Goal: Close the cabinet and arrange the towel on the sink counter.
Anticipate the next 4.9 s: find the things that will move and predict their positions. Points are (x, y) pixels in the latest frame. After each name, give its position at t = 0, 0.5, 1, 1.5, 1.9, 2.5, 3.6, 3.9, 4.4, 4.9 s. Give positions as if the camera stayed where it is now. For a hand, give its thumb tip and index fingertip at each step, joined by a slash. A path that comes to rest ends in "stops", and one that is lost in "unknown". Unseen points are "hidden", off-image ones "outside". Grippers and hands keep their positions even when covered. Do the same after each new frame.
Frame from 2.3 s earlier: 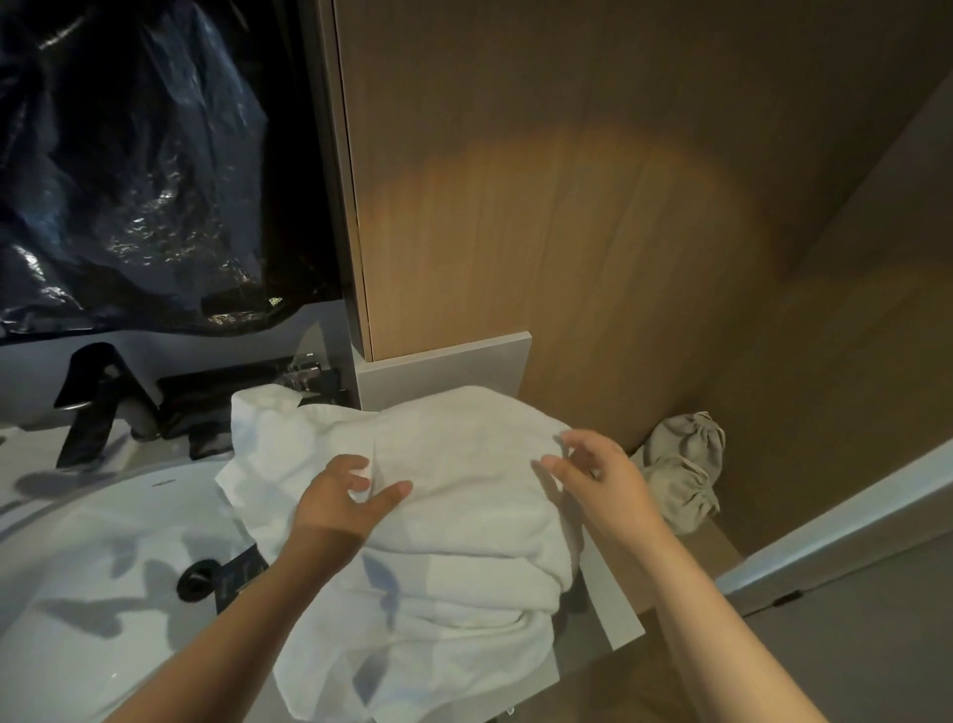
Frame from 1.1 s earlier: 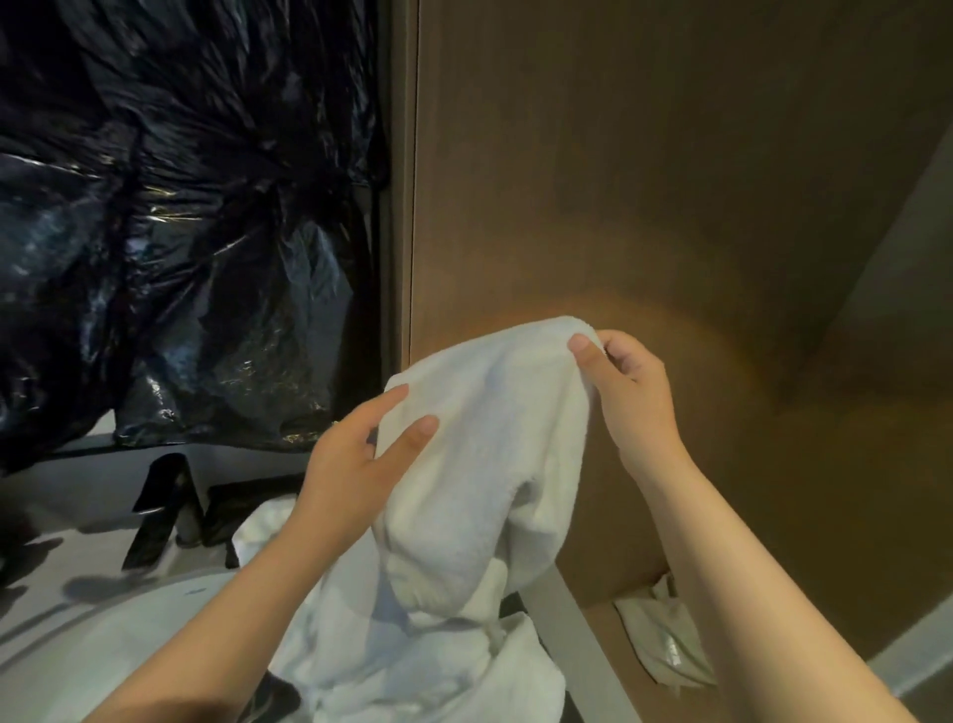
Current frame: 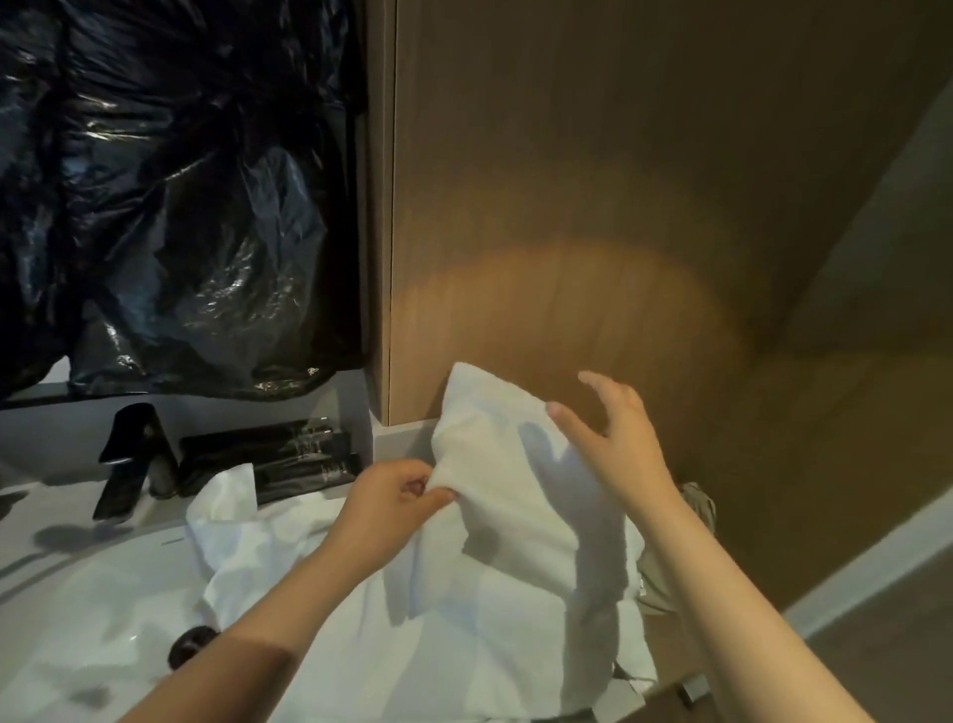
white hand towel: (521, 514) (486, 528) (480, 534) (490, 518) (561, 375) (481, 535) (437, 568) (440, 564) (435, 543) (455, 500)
left hand: (454, 490)/(450, 496) (415, 503)/(411, 521) (401, 504)/(386, 546) (424, 419)/(407, 456) (433, 241)/(429, 287) (419, 489)/(416, 467) (388, 495)/(382, 487) (394, 468)/(392, 482) (400, 391)/(407, 414) (386, 309)/(400, 333)
right hand: (550, 403)/(579, 370) (527, 503)/(527, 487) (538, 532)/(575, 486) (569, 446)/(561, 458) (621, 219)/(605, 234) (523, 461)/(526, 435) (505, 498)/(499, 470) (494, 479)/(489, 450) (447, 421)/(444, 397) (524, 407)/(522, 433)

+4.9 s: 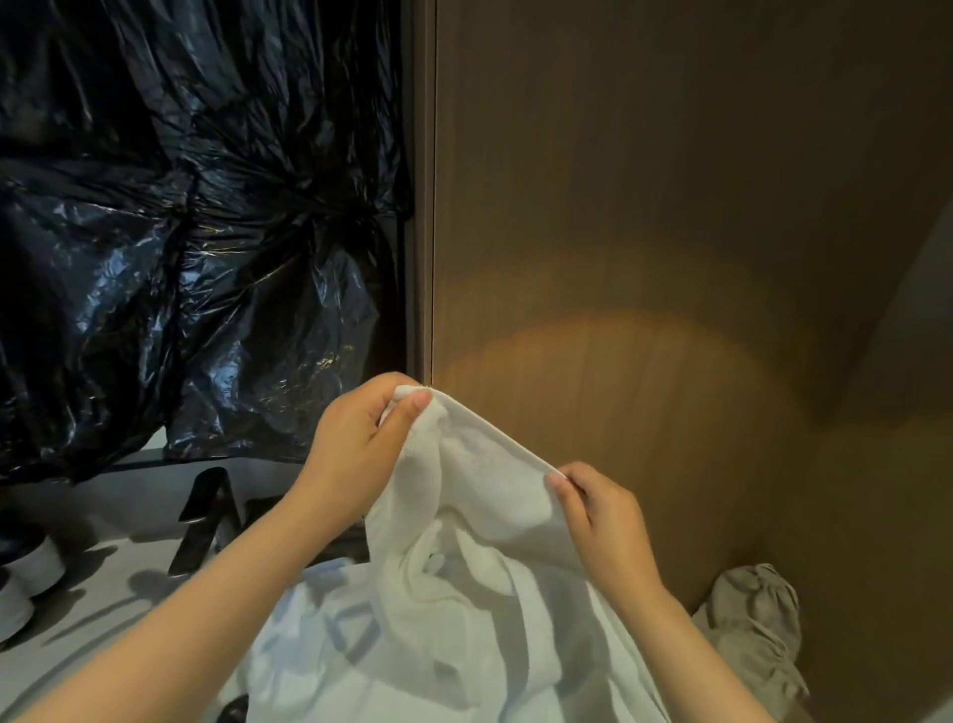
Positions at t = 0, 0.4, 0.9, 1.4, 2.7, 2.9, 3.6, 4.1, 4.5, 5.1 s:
white hand towel: (484, 566) (541, 459) (531, 361) (532, 376) (543, 351) (563, 358) (563, 377) (568, 375) (567, 394) (589, 393)
left hand: (422, 386)/(434, 406) (409, 262)/(428, 278) (391, 116)/(401, 150) (385, 161)/(402, 184) (446, 140)/(431, 165) (460, 160)/(438, 145) (584, 178)/(562, 197) (486, 174)/(463, 189) (590, 196)/(580, 155) (544, 185)/(525, 221)
right hand: (554, 474)/(553, 501) (620, 296)/(616, 319) (627, 170)/(638, 194) (664, 226)/(664, 265) (699, 191)/(704, 219) (683, 167)/(676, 192) (616, 191)/(640, 214) (698, 230)/(725, 264) (655, 192)/(665, 230) (708, 231)/(769, 278)

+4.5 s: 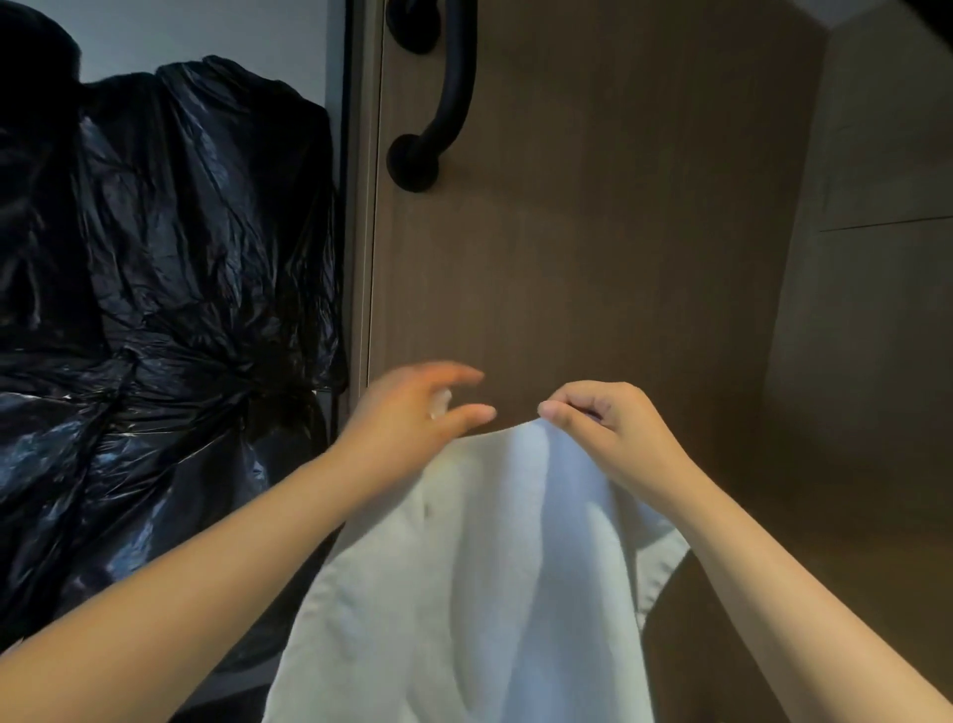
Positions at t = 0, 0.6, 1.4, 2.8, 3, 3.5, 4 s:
white hand towel: (484, 581) (505, 575) (502, 617) outside outside outside outside
left hand: (492, 407)/(482, 372) (457, 392)/(442, 421) (439, 459)/(429, 453) outside/(394, 715) outside outside outside
right hand: (539, 404)/(549, 434) (583, 429)/(632, 466) (578, 440)/(561, 456) outside outside outside outside

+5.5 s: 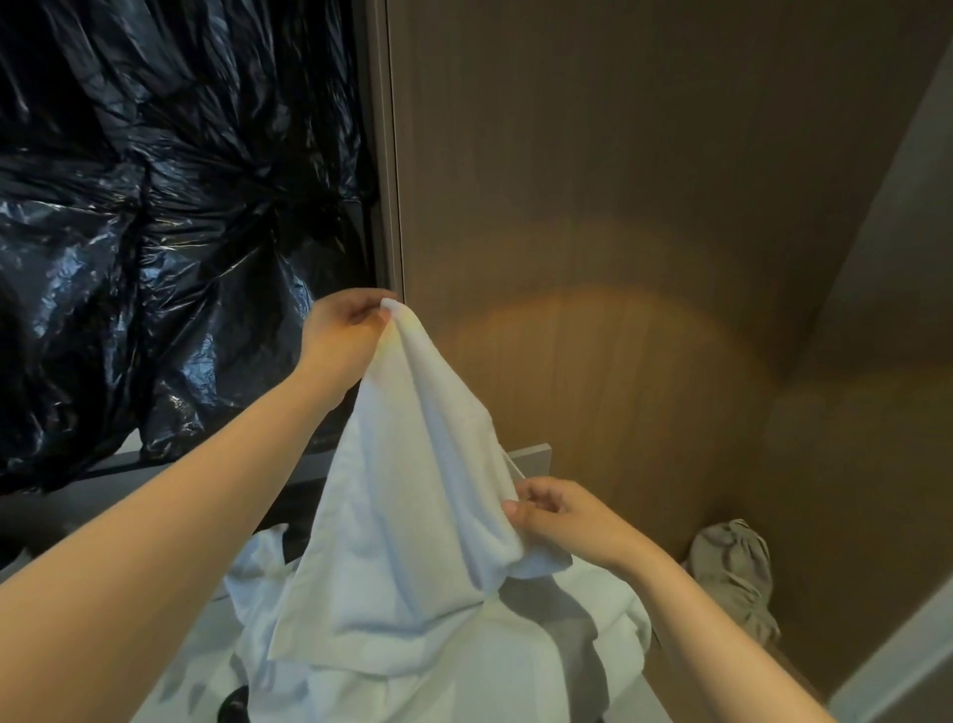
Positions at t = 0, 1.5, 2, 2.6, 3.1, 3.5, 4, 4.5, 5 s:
white hand towel: (417, 507) (542, 323) (539, 336) (490, 369) (505, 397) (500, 398) (487, 412) (518, 398) (528, 385)
left hand: (391, 304)/(401, 299) (330, 137)/(344, 113) (335, 136)/(349, 111) (477, 166)/(485, 144) (487, 202)/(483, 184) (473, 252)/(448, 226) (492, 269)/(487, 250) (503, 353)/(490, 358) (464, 355)/(435, 389)
right hand: (500, 502)/(502, 509) (704, 127)/(725, 132) (694, 152)/(724, 161) (608, 245)/(612, 247) (527, 222)/(532, 269) (521, 216)/(524, 258) (515, 205)/(515, 247) (554, 155)/(567, 210) (614, 139)/(622, 198)

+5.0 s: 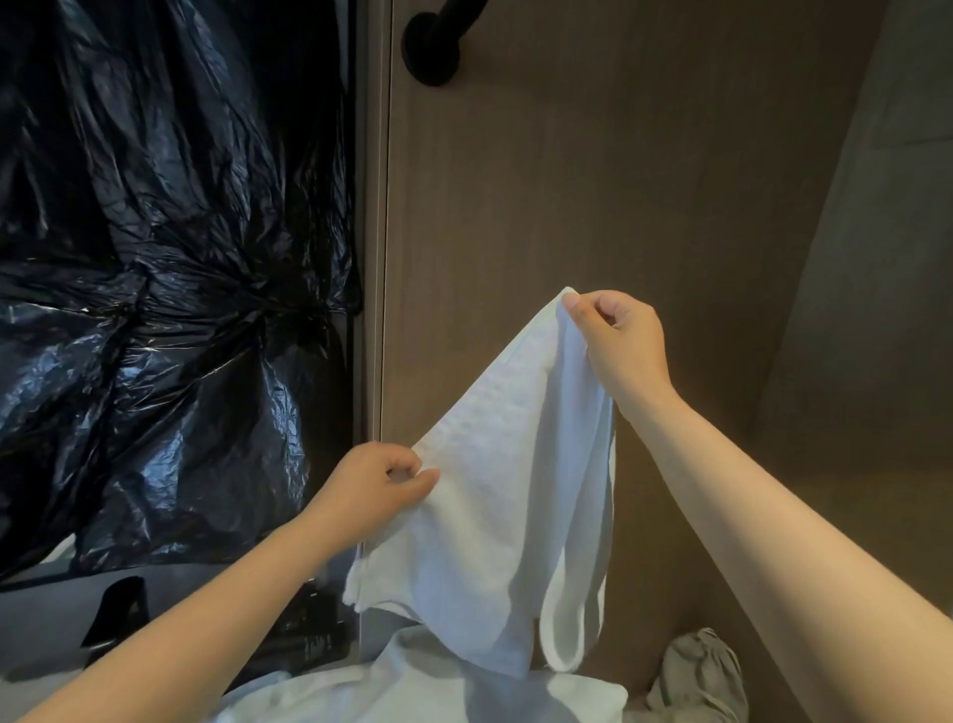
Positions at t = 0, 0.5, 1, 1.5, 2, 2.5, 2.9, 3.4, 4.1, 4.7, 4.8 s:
white hand towel: (499, 499) (515, 478) (496, 483) (493, 502) (493, 484) (430, 574) (434, 591) (442, 611) (457, 619) (512, 548) (529, 542)
left hand: (438, 466)/(409, 502) (388, 401)/(364, 441) (368, 362)/(351, 384) (371, 352)/(368, 347) (377, 339)/(379, 349) (483, 419)/(484, 425) (453, 489)/(452, 473) (464, 506)/(462, 508) (467, 544)/(462, 530) (402, 538)/(390, 559) (390, 519)/(381, 538)
right hand: (570, 291)/(579, 336) (621, 278)/(630, 324) (657, 308)/(661, 351) (673, 339)/(662, 373) (674, 359)/(660, 385) (497, 464)/(487, 449) (503, 477)/(493, 506) (486, 476)/(473, 478) (499, 458)/(485, 476) (600, 358)/(583, 386) (613, 350)/(606, 391)

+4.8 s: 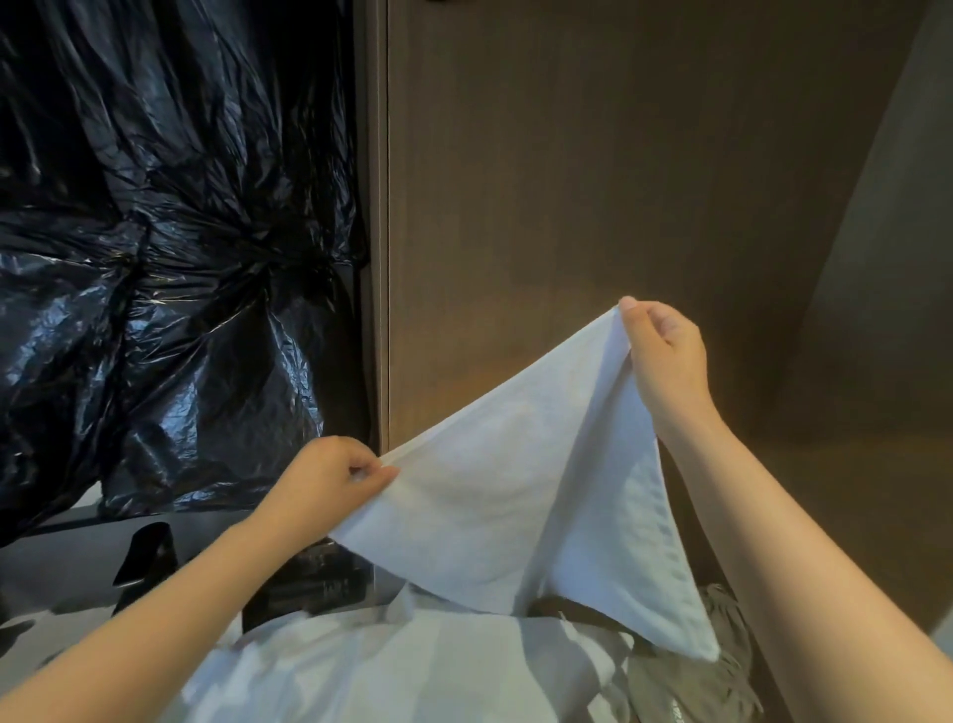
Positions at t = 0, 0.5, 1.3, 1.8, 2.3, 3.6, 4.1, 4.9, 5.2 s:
white hand towel: (536, 492) (538, 439) (502, 418) (497, 499) (506, 500) (475, 544) (467, 562) (464, 564) (465, 546)
left hand: (397, 469)/(388, 487) (368, 337)/(365, 347) (342, 253)/(345, 265) (363, 326)/(357, 345) (415, 328)/(418, 342) (457, 412)/(468, 415) (479, 443)/(496, 434) (491, 461)/(495, 442) (446, 440)/(453, 426)
right hand: (629, 295)/(620, 340) (712, 257)/(687, 291) (694, 274)/(695, 322) (657, 350)/(668, 380) (611, 340)/(612, 355) (518, 454)/(508, 439) (502, 448)/(493, 436) (497, 435)/(488, 434) (535, 461)/(528, 436)

